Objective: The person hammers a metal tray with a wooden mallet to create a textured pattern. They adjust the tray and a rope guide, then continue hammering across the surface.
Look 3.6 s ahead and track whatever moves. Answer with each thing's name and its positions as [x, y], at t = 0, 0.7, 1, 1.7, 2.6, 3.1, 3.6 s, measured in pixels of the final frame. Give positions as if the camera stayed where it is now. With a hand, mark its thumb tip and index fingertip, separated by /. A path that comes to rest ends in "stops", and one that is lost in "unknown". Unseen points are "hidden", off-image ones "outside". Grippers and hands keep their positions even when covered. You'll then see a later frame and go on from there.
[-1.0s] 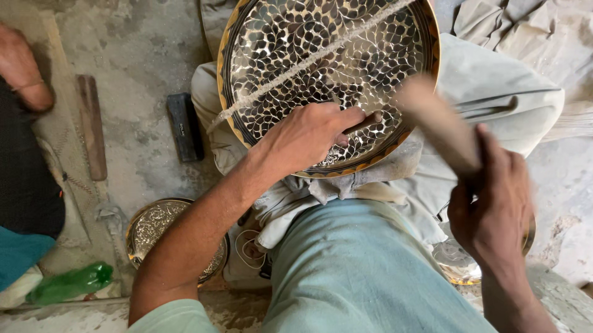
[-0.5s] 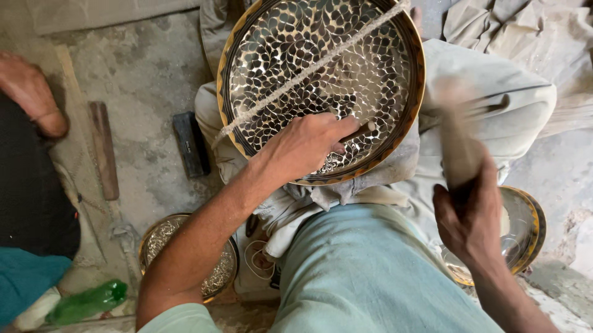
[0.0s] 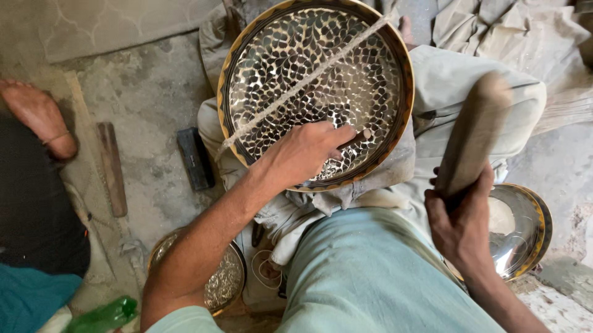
wooden mallet stick: [471, 143] [424, 158] [445, 157] [446, 142] [445, 209] stops
small engraving chisel: [354, 140] [355, 140] [357, 140] [355, 134] [238, 186] [248, 181] [266, 159]
left hand: [340, 153]/[349, 136] [336, 146]/[353, 136] [336, 145]/[355, 134] [335, 141]/[354, 130] [262, 183]/[246, 176] [276, 179]/[257, 170] [289, 163]/[273, 154]
right hand: [437, 195]/[460, 151] [444, 205]/[472, 155] [450, 209]/[461, 157] [446, 189]/[469, 142] [471, 196]/[497, 155] [418, 163]/[442, 123] [402, 164]/[423, 124]

